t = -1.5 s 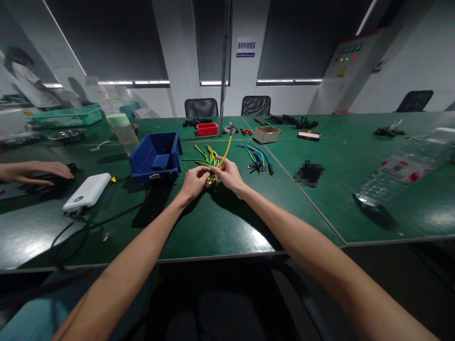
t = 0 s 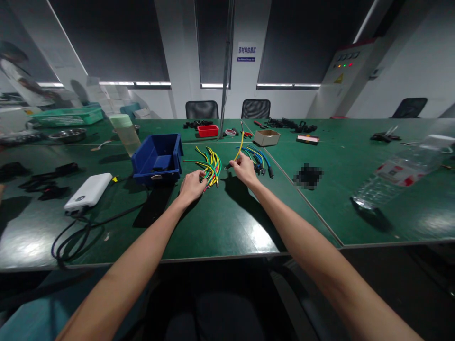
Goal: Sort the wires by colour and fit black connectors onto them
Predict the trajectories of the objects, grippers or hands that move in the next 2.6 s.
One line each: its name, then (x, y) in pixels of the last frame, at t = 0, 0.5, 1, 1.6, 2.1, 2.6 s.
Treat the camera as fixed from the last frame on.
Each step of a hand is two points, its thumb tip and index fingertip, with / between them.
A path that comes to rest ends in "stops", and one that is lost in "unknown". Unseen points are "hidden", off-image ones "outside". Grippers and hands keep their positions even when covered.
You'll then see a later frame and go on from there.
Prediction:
yellow wire with black connector: (240, 149) (241, 148) (249, 146) (252, 151) (251, 156) (250, 157)
right hand: (232, 162)/(232, 158) (239, 161)/(239, 161) (250, 159)/(249, 159) (254, 163)/(252, 164) stops

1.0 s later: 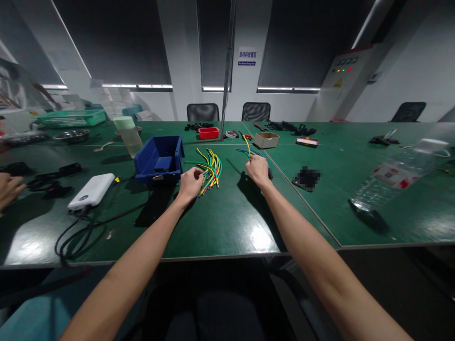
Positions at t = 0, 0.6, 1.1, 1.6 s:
yellow wire with black connector: (249, 149) (252, 153) (251, 158) (250, 159)

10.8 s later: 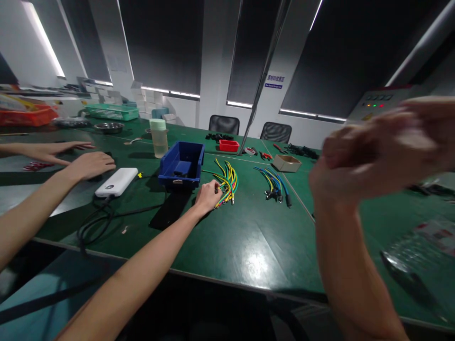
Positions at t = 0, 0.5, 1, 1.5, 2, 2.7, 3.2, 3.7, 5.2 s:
green wire: hidden hidden hidden (221, 182) (220, 181) (215, 182) (211, 183) (206, 184) (225, 177)
left hand: (219, 191)/(221, 189) (220, 189)/(221, 189) (221, 188)/(222, 188) (219, 181)/(218, 180) (217, 176)/(216, 174) (205, 169)/(204, 167) (196, 166)/(195, 164) (179, 164)/(179, 163) (198, 167)/(196, 166)
right hand: (357, 117)/(343, 115) (245, 184)/(244, 188) (226, 192)/(231, 190) (228, 190)/(232, 189) (228, 190)/(233, 189) (233, 189)/(234, 190) (235, 189)/(235, 189) (235, 190)/(235, 190) (255, 177)/(251, 181)

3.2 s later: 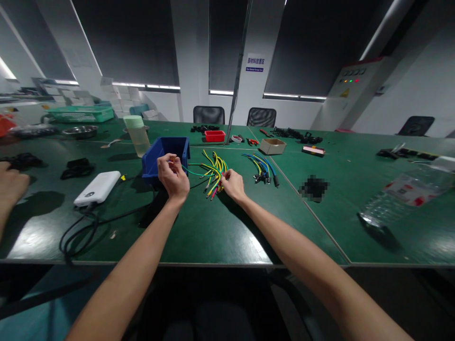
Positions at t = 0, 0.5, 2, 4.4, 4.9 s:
green wire: (197, 174) (193, 176) (211, 167) (228, 173) (228, 173)
left hand: (177, 159)/(176, 157) (158, 159)/(158, 158) (181, 160)/(179, 160) (203, 180)/(204, 179) (203, 180)/(203, 180)
right hand: (224, 178)/(224, 178) (224, 178)/(224, 178) (242, 163)/(239, 168) unknown

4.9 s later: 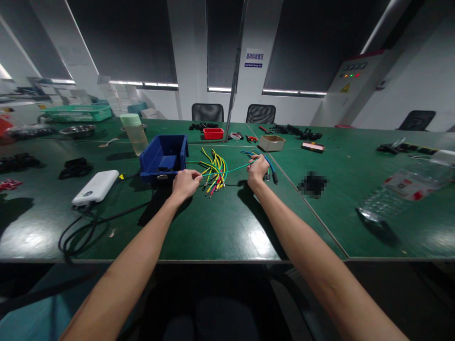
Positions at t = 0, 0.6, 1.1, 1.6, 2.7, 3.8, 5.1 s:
green wire: (226, 170) (227, 171) (234, 161) (239, 157) (241, 154) (242, 153) (247, 145)
left hand: (201, 177)/(202, 177) (200, 178)/(201, 178) (208, 178)/(208, 180) (194, 165)/(193, 169) (178, 168)/(178, 171) (176, 163)/(178, 163) (182, 160)/(185, 162)
right hand: (262, 156)/(252, 158) (264, 152)/(249, 156) (229, 158)/(227, 164) (224, 165)/(223, 170) (231, 164)/(227, 166) (230, 164)/(228, 165) (229, 161)/(228, 162)

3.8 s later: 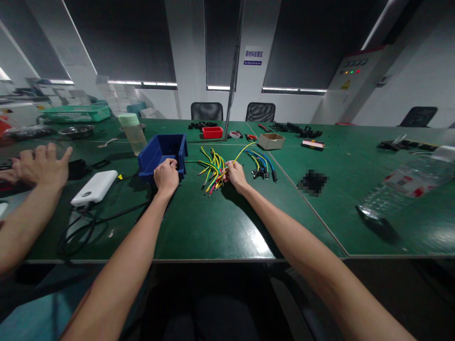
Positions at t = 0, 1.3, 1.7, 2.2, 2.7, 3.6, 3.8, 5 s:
green wire: (241, 152) (246, 144) (244, 147) (238, 147) (238, 151) (247, 153) (252, 156) (250, 157)
left hand: (175, 162)/(177, 163) (180, 159)/(183, 161) (185, 161)/(188, 162) (194, 164)/(196, 167) (204, 177)/(204, 177) (207, 177)/(205, 179) (207, 175)/(205, 179) (205, 174)/(202, 176)

